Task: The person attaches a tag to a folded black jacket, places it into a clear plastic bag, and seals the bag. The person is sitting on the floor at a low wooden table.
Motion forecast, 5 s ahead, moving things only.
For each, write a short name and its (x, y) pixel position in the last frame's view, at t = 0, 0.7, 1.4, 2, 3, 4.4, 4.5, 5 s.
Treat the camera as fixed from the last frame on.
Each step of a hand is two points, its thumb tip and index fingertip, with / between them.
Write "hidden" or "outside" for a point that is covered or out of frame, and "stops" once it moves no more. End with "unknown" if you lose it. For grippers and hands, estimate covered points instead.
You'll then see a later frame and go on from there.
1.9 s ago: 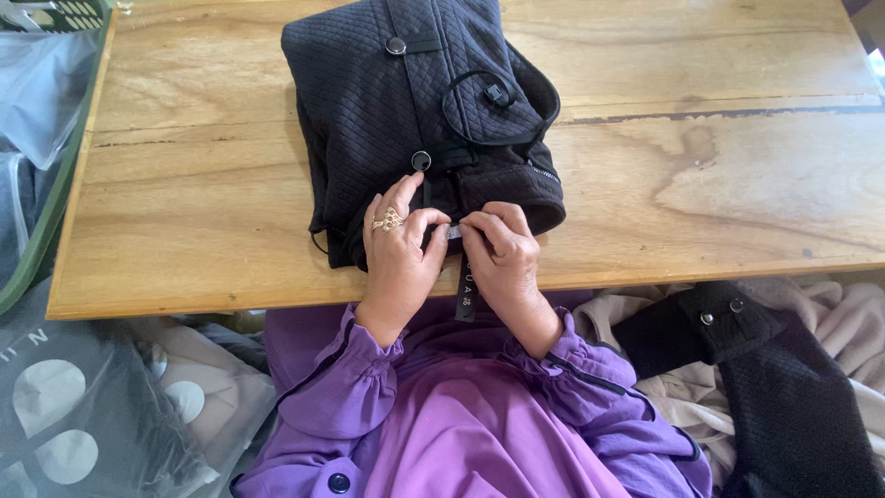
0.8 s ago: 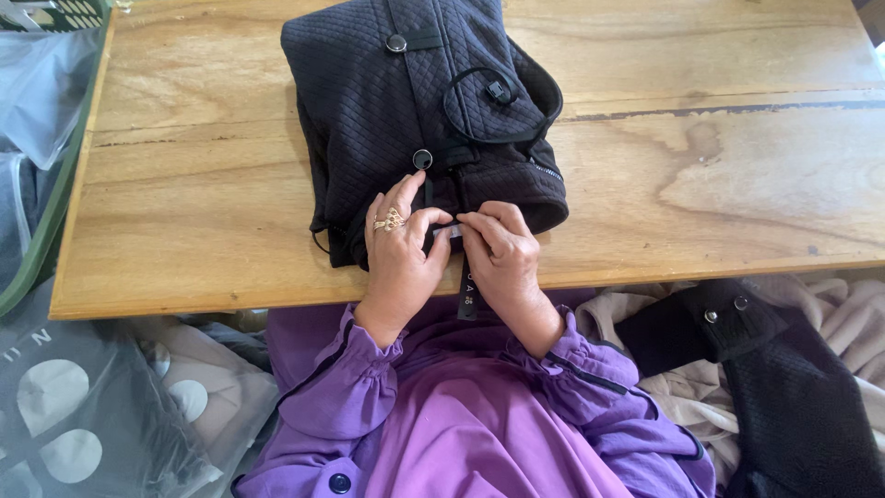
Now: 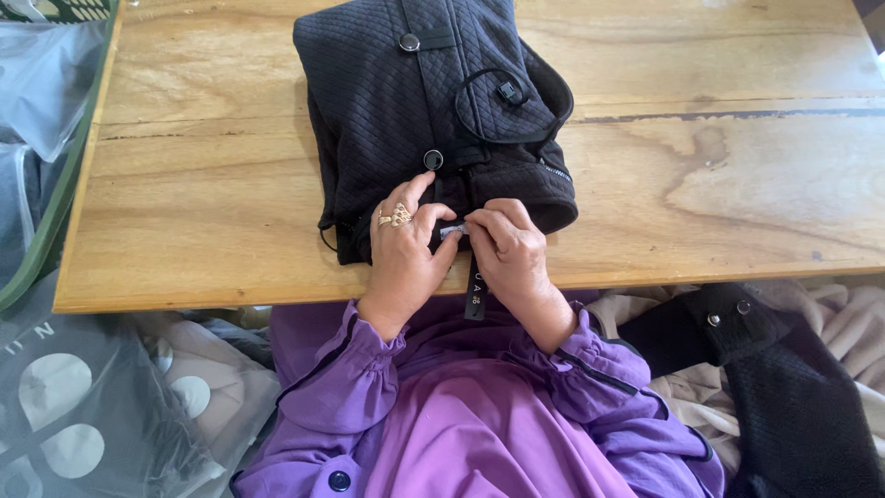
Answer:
black brand hang tag: (476, 290) (477, 292) (473, 285) (490, 261) (508, 267) (508, 277) stops
left hand: (457, 234)/(446, 214) (455, 229)/(448, 219) (441, 236)/(433, 230) (463, 234)/(462, 221) (486, 256)/(486, 239) (477, 263)/(479, 261) stops
right hand: (471, 224)/(472, 215) (469, 227)/(467, 215) (496, 285)/(493, 272) (511, 243)/(511, 234) (510, 257)/(513, 224) (496, 258)/(491, 247) stops

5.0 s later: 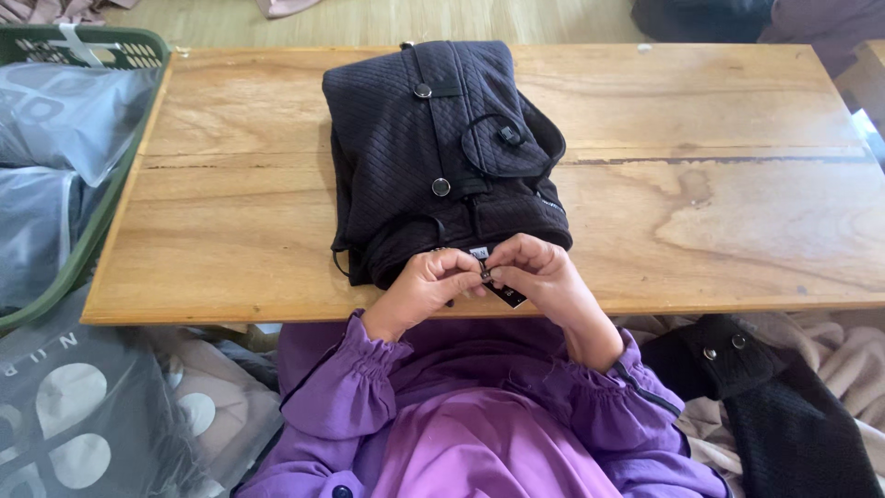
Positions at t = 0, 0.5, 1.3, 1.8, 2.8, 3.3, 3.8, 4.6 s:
black brand hang tag: (506, 292) (506, 294) (487, 314) (526, 195) hidden hidden hidden (611, 98)
left hand: (477, 278)/(482, 277) (475, 276)/(479, 275) (476, 279)/(478, 278) (456, 308)/(432, 252) outside outside outside (190, 461)/(193, 450)
right hand: (496, 273)/(493, 264) (497, 276)/(494, 267) (506, 315)/(489, 285) (540, 210)/(515, 186) unknown

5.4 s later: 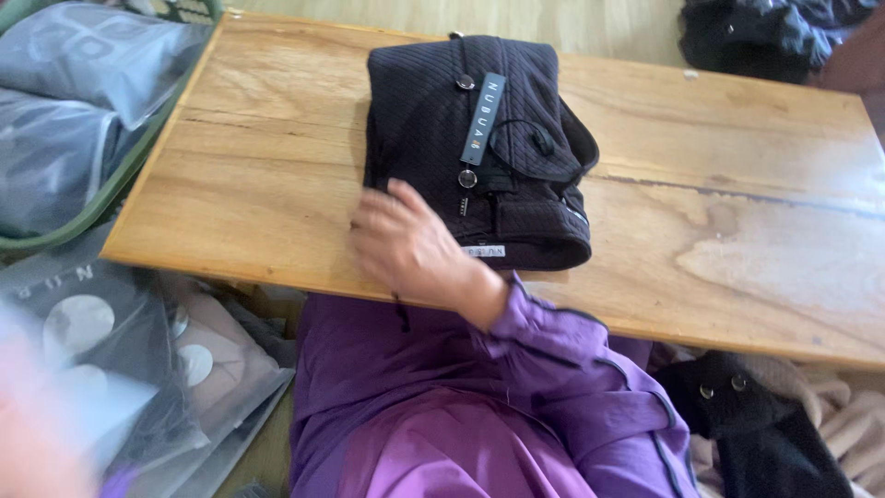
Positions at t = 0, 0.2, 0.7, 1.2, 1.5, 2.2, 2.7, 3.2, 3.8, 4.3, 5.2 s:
folded black quilted jacket: (474, 152) (482, 156) (622, 157) (633, 167) (633, 167) (633, 167) (633, 167) (633, 167) (633, 167) (633, 167) (684, 144)
translucent plastic zip bag with logo: (62, 401) (138, 220) (360, 159) (382, 155) (395, 149) (395, 146) (407, 148) (414, 153) (397, 163) (369, 181) (369, 181)
left hand: (206, 351)/(208, 330) (321, 226)/(333, 209) (408, 255)/(418, 244) (422, 247)/(432, 234) (464, 236)/(460, 232) (347, 243)/(344, 237) (342, 239)/(343, 217) (352, 251)/(360, 234) (390, 247)/(393, 231) (463, 249)/(466, 234) (540, 278)/(536, 236)
right hand: (366, 261)/(361, 242) (383, 217)/(391, 197) (527, 218)/(529, 192) (471, 243)/(474, 238) (477, 249)/(478, 244) (483, 237)/(486, 231) (424, 249)/(411, 228) (373, 258)/(374, 248) (488, 257)/(494, 246) (718, 173)/(734, 163) (719, 96)/(770, 26)

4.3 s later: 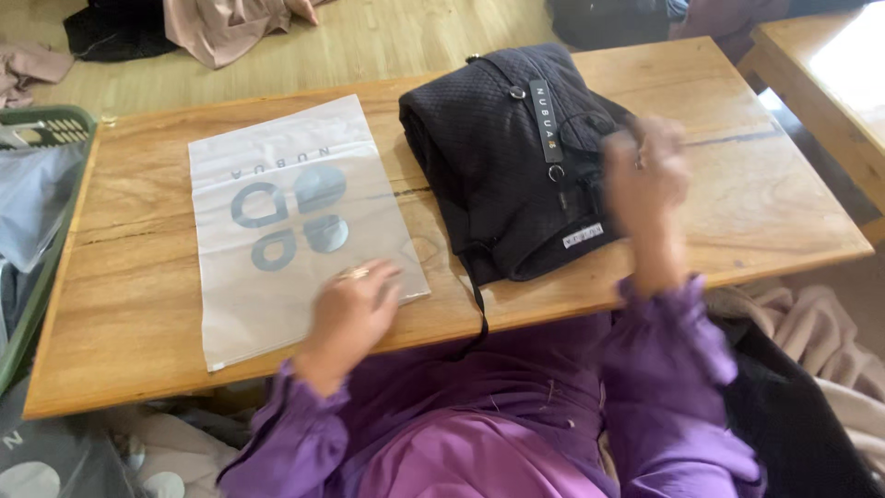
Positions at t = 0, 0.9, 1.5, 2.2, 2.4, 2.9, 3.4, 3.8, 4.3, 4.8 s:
folded black quilted jacket: (519, 159) (563, 138) (446, 249) (445, 244) (441, 251) (442, 244) (447, 250) (450, 249) (446, 258) (458, 227)
left hand: (398, 288)/(398, 272) (481, 293)/(467, 253) (369, 261)/(312, 225) (373, 255)/(334, 234) (347, 272)/(338, 265) (356, 272)/(354, 260) (386, 251)/(375, 255) (383, 252)/(364, 268) (408, 266)/(376, 247) (504, 328)/(471, 276)
right hand: (612, 148)/(623, 135) (581, 86)/(603, 15) (429, 142)/(420, 118) (504, 179)/(529, 156) (505, 185)/(525, 166) (506, 184)/(525, 172) (506, 187)/(529, 179) (507, 199)/(524, 187) (484, 235)/(506, 163) (431, 307)/(420, 200)

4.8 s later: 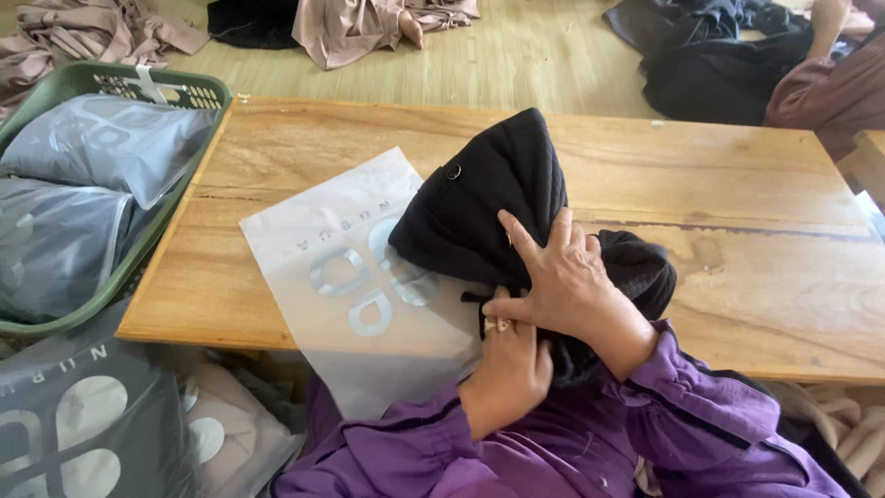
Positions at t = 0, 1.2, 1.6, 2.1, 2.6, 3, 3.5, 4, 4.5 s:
folded black quilted jacket: (532, 242) (548, 225) (576, 230) (669, 280) (654, 276) (581, 280) (538, 287) (482, 292) (474, 323)
translucent plastic zip bag with logo: (362, 281) (362, 281) (345, 244) (366, 202) (356, 195) (352, 193) (346, 195) (338, 185) (343, 191)
left hand: (551, 348)/(531, 291) (549, 289)/(490, 220) (421, 251)/(381, 217) (462, 255)/(453, 251) (444, 249)/(443, 246) (432, 249)/(434, 238) (425, 250)/(428, 246) (395, 189)/(397, 188) (392, 243)/(400, 232)
right hand: (489, 310)/(504, 209) (547, 261)/(561, 172) (580, 262)/(597, 179) (668, 315)/(703, 226) (653, 314)/(687, 225) (600, 348)/(586, 250) (574, 345)/(543, 253) (531, 344)/(478, 260) (538, 369)/(479, 295)

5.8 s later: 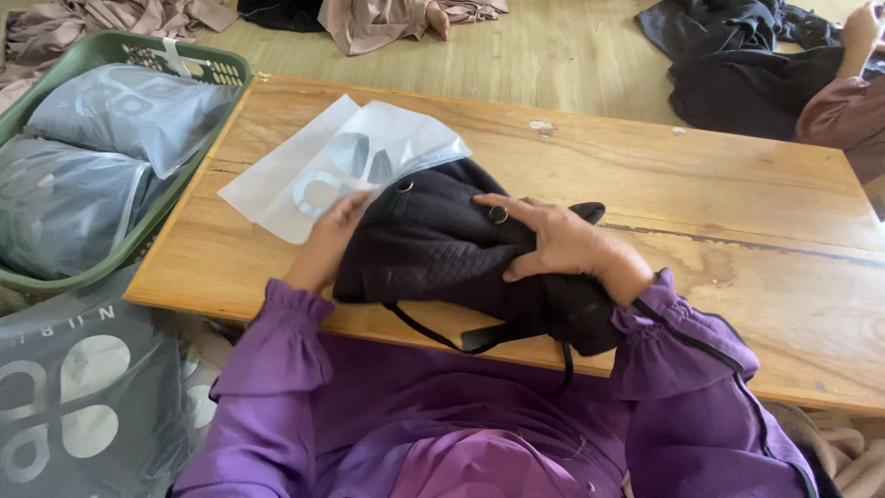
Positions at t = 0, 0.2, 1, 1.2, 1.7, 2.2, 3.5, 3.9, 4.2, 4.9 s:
folded black quilted jacket: (470, 252) (475, 247) (477, 236) (486, 232) (493, 229) (485, 232) (482, 237) (485, 236) (480, 235) (482, 229)
translucent plastic zip bag with logo: (342, 166) (340, 157) (346, 146) (336, 151) (346, 144) (348, 141) (351, 145) (358, 148) (354, 152) (352, 138)
left hand: (375, 214)/(384, 195) (372, 246)/(370, 229) (372, 241)/(359, 226) (369, 220)/(371, 213) (386, 196)/(386, 195) (356, 195)/(363, 189) (388, 150)/(381, 152) (402, 195)/(399, 190) (356, 233)/(347, 207) (384, 202)/(384, 188)
right hand: (511, 283)/(477, 196) (511, 273)/(481, 186) (513, 249)/(491, 173) (517, 246)/(499, 173) (514, 254)/(501, 178) (503, 259)/(493, 178) (491, 265)/(477, 189) (494, 261)/(481, 186) (493, 256)/(484, 182) (488, 251)/(491, 179)

